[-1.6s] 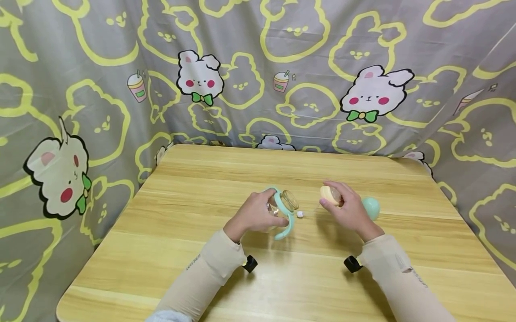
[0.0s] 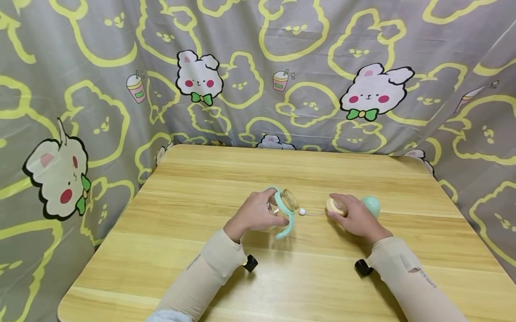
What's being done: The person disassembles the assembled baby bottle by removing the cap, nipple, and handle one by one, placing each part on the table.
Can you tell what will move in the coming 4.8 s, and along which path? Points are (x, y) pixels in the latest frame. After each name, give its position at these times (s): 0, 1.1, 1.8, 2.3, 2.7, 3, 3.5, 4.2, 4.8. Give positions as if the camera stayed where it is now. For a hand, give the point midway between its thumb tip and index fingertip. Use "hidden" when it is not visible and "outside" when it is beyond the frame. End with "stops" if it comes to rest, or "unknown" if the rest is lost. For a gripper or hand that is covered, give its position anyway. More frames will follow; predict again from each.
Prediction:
mint green bottle handle ring: (284, 208) (284, 208) (283, 209) (284, 208) (284, 208) (284, 208) (286, 207) (287, 200) (287, 197)
left hand: (285, 214) (285, 215) (284, 215) (285, 215) (286, 215) (286, 214) (287, 214) (290, 202) (289, 200)
right hand: (331, 205) (331, 205) (332, 202) (337, 201) (338, 200) (338, 200) (338, 196) (308, 212) (295, 220)

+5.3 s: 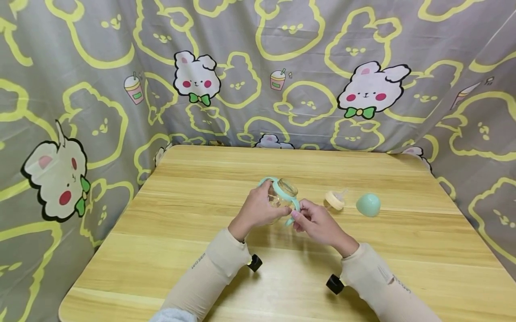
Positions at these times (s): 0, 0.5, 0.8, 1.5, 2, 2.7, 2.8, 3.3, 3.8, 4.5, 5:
clear amber baby bottle body: (279, 195) (279, 195) (278, 195) (277, 194) (278, 195) (277, 195) (277, 195) (273, 193) (268, 191) (262, 190) (262, 188)
mint green bottle handle ring: (284, 195) (284, 192) (283, 191) (282, 190) (283, 189) (288, 184) (289, 182) (290, 177) (285, 178) (280, 182) (277, 189)
left hand: (286, 198) (285, 198) (284, 197) (282, 195) (283, 196) (284, 199) (282, 199) (277, 197) (273, 195) (267, 191) (267, 191)
right hand: (293, 217) (295, 215) (294, 214) (294, 213) (295, 212) (300, 207) (299, 206) (300, 202) (296, 198) (291, 200) (285, 202)

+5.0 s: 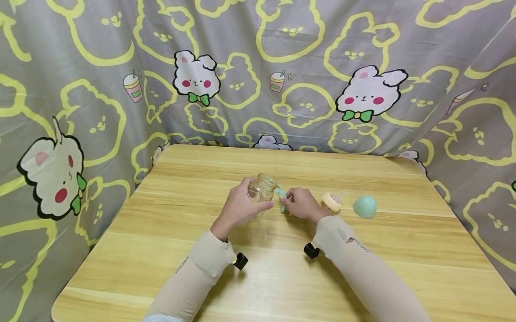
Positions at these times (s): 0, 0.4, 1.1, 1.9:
clear amber baby bottle body: (261, 189) (262, 189) (256, 184) (232, 180)
left hand: (266, 191) (266, 191) (260, 186) (234, 180)
right hand: (283, 203) (280, 201) (286, 201) (299, 200)

